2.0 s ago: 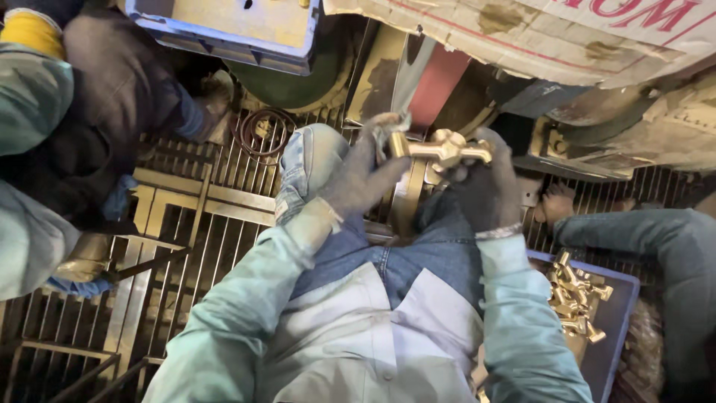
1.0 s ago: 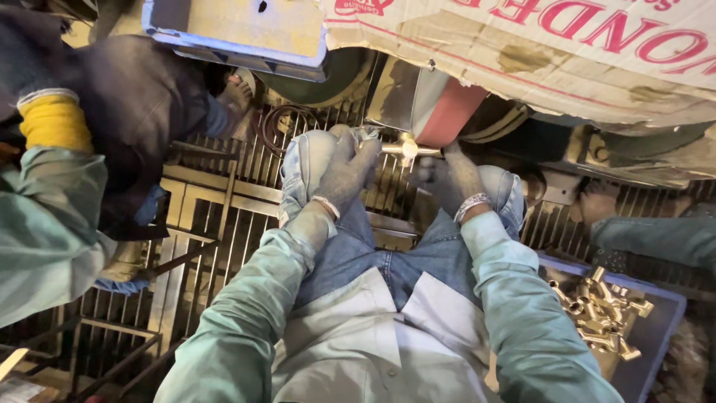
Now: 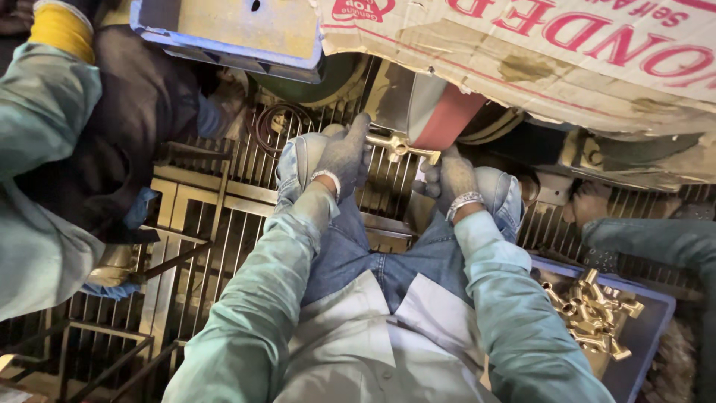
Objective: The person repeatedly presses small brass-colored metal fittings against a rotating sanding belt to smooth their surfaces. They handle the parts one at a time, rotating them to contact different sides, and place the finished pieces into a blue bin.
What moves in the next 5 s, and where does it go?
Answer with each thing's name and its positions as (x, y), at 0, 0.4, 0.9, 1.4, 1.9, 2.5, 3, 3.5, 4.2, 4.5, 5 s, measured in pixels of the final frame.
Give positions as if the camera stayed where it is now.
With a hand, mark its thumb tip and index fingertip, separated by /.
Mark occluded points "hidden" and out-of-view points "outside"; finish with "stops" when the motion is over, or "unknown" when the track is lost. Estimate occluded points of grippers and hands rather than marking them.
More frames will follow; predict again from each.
brass cross-shaped fitting: (398, 146) (401, 151) (449, 220) (441, 161) (431, 172) (439, 165) (442, 223) (409, 184) (401, 150) (401, 147) (394, 162)
small gray rag: (362, 133) (365, 136) (406, 183) (410, 157) (405, 154) (408, 152) (382, 154) (377, 151) (376, 136) (375, 130) (374, 120)
left hand: (366, 115)/(367, 145) (360, 121)/(369, 142) (398, 190)/(409, 190) (428, 175)/(426, 169) (425, 164)/(425, 158) (429, 158)/(430, 153) (389, 162)/(391, 155) (379, 153)/(380, 162) (374, 125)/(376, 138) (373, 121)/(374, 130) (368, 123)/(384, 112)
right hand: (443, 135)/(426, 152) (450, 146)/(433, 155) (433, 229)/(467, 189) (437, 177)/(452, 150) (444, 154)/(435, 158) (446, 133)/(421, 147) (470, 210)/(429, 214) (470, 190)/(436, 194) (449, 149)/(424, 163) (450, 151)/(429, 158) (427, 205)/(424, 197)

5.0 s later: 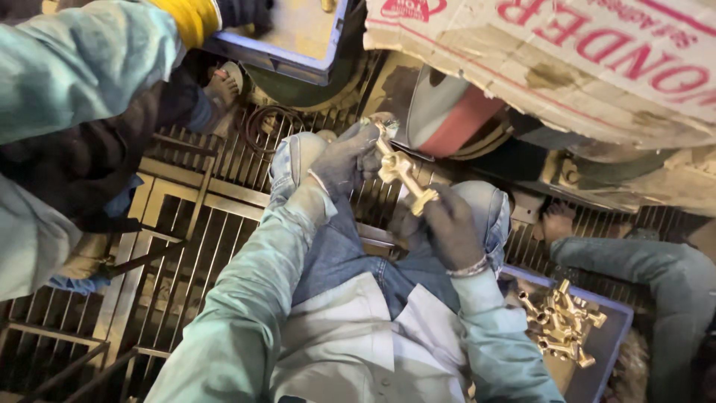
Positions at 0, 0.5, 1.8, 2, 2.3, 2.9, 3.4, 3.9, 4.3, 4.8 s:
brass cross-shaped fitting: (395, 166) (400, 186) (415, 170) (415, 169) (414, 167) (410, 164) (410, 173) (375, 156) (277, 25) (301, 17)
small gray rag: (379, 124) (390, 143) hidden hidden hidden hidden (382, 144) (344, 114) (295, 72) (390, 175)
left hand: (374, 127)/(388, 119) (385, 147)/(403, 134) (399, 147)/(396, 143) (399, 148)/(397, 139) (394, 150)/(392, 143) (392, 147)/(388, 145) (389, 139)/(389, 143) (352, 118)/(351, 110) (268, 43)/(296, 54) (393, 180)/(392, 188)
right hand: (425, 209)/(421, 201) (425, 244)/(417, 232) (445, 164)/(439, 164) (445, 163)/(438, 165) (443, 159)/(438, 163) (440, 145)/(435, 157) (431, 195)/(434, 185) (403, 219)/(412, 197) (407, 206)/(406, 199) (513, 216)/(528, 200)

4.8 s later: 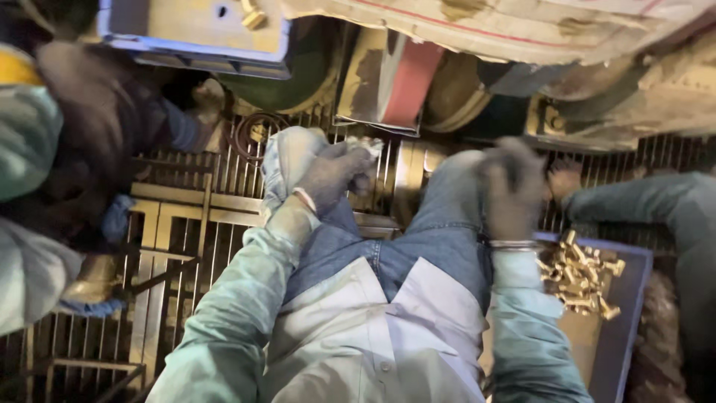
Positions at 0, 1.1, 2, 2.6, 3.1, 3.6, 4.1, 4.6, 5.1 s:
brass cross-shaped fitting: hidden (572, 245) (411, 153) (412, 136) (407, 142) (413, 142) (408, 140) (389, 143) (377, 131)
small gray rag: (364, 149) (385, 162) (368, 141) hidden hidden hidden hidden (340, 134) (336, 122)
left hand: (367, 152)/(370, 162) (386, 159)/(383, 173) (379, 157)/(377, 148) (371, 112)/(377, 125) (365, 121)/(380, 131) (385, 117)/(400, 125) (399, 111)/(422, 110) (347, 144)/(350, 147) (338, 126)/(345, 129)
right hand: (493, 167)/(506, 147) (548, 238)/(578, 218) (455, 143)/(442, 142) (454, 138)/(439, 135) (444, 148)/(440, 144) (425, 147)/(438, 139) (405, 138)/(421, 136) (438, 143)/(425, 136) (418, 129)/(407, 129)

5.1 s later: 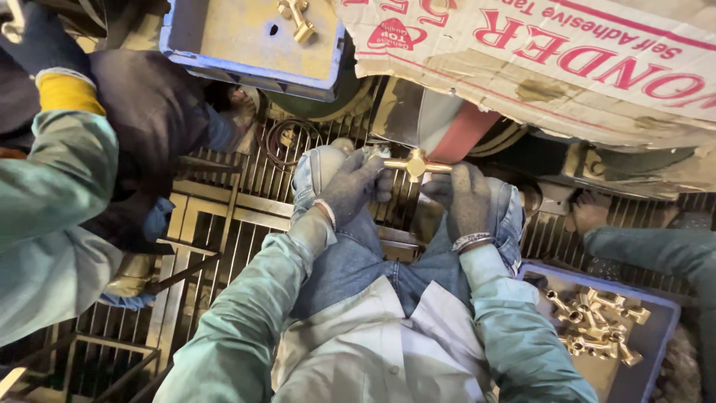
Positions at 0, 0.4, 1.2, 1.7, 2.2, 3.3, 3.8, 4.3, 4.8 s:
brass cross-shaped fitting: (416, 166) (415, 166) (409, 164) (424, 203) (448, 183) (439, 171) (442, 165) (457, 174) (418, 178)
small gray rag: (377, 153) (376, 157) (388, 160) (386, 187) hidden hidden hidden (404, 153) (370, 161)
left hand: (379, 158)/(385, 159) (384, 166)/(384, 163) (413, 173)/(395, 163) (385, 201)/(388, 198) (404, 152)/(418, 165) (400, 141)/(409, 148) (402, 135)/(415, 149) (422, 165)/(418, 154) (383, 178)/(380, 156)
right hand: (458, 168)/(446, 166) (457, 157)/(437, 155) (403, 182)/(405, 178) (466, 200)/(452, 196) (486, 190)/(475, 188) (456, 180)/(461, 165) (478, 148)/(460, 151) (501, 171)/(479, 172) (469, 168)/(444, 172)

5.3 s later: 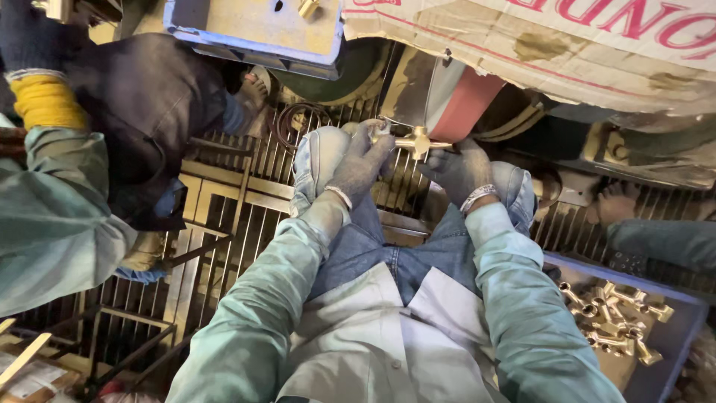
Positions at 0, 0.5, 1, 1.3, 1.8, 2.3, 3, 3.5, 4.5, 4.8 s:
brass cross-shaped fitting: (420, 143) (419, 141) (416, 138) (413, 134) (418, 138) (417, 168) (453, 175) (451, 154) stops
small gray rag: (378, 130) (374, 122) (377, 123) (379, 124) (382, 125) (397, 139) (417, 153) hidden hidden hidden
left hand: (390, 139)/(386, 125) (385, 126)/(386, 120) (386, 113)/(388, 127) (387, 103)/(392, 131) (382, 115)/(391, 118) (390, 131)/(404, 135) (412, 140)/(420, 160) (417, 118)/(429, 133) (409, 119)/(418, 134) (412, 123)/(417, 137)
right hand: (456, 124)/(435, 131) (459, 130)/(444, 139) (459, 132)/(440, 138) (458, 127)/(447, 135) (474, 134)/(451, 143) (439, 211)/(458, 175) (491, 179)/(478, 178) (491, 157)/(481, 156) (464, 175)/(480, 130) (498, 131)/(479, 144)

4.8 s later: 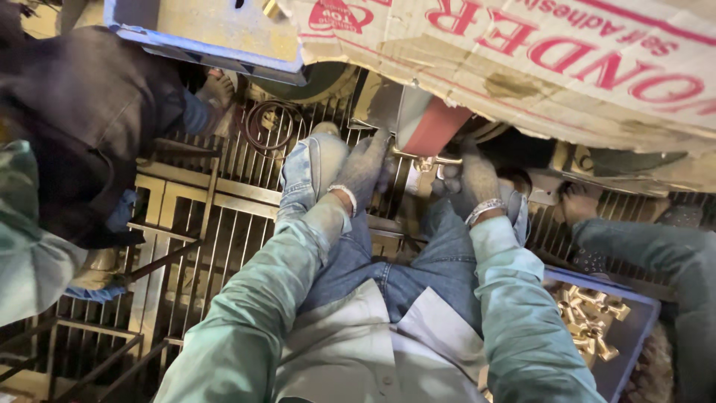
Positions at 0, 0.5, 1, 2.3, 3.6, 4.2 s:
brass cross-shaped fitting: (426, 160) (448, 187) (390, 167) (389, 149) (437, 203) (429, 163)
small gray rag: hidden (388, 167) (339, 150) hidden (367, 161) (398, 160)
left hand: (383, 132)/(389, 145) (404, 202)/(387, 157) (349, 163)/(352, 152) (355, 130)/(358, 134) (386, 185)/(386, 163) (416, 171)/(413, 172)
right hand: (469, 140)/(451, 153) (511, 176)/(475, 173) (445, 158)/(416, 166) (433, 140)/(416, 151) (427, 217)/(454, 181) (424, 175)/(443, 149)

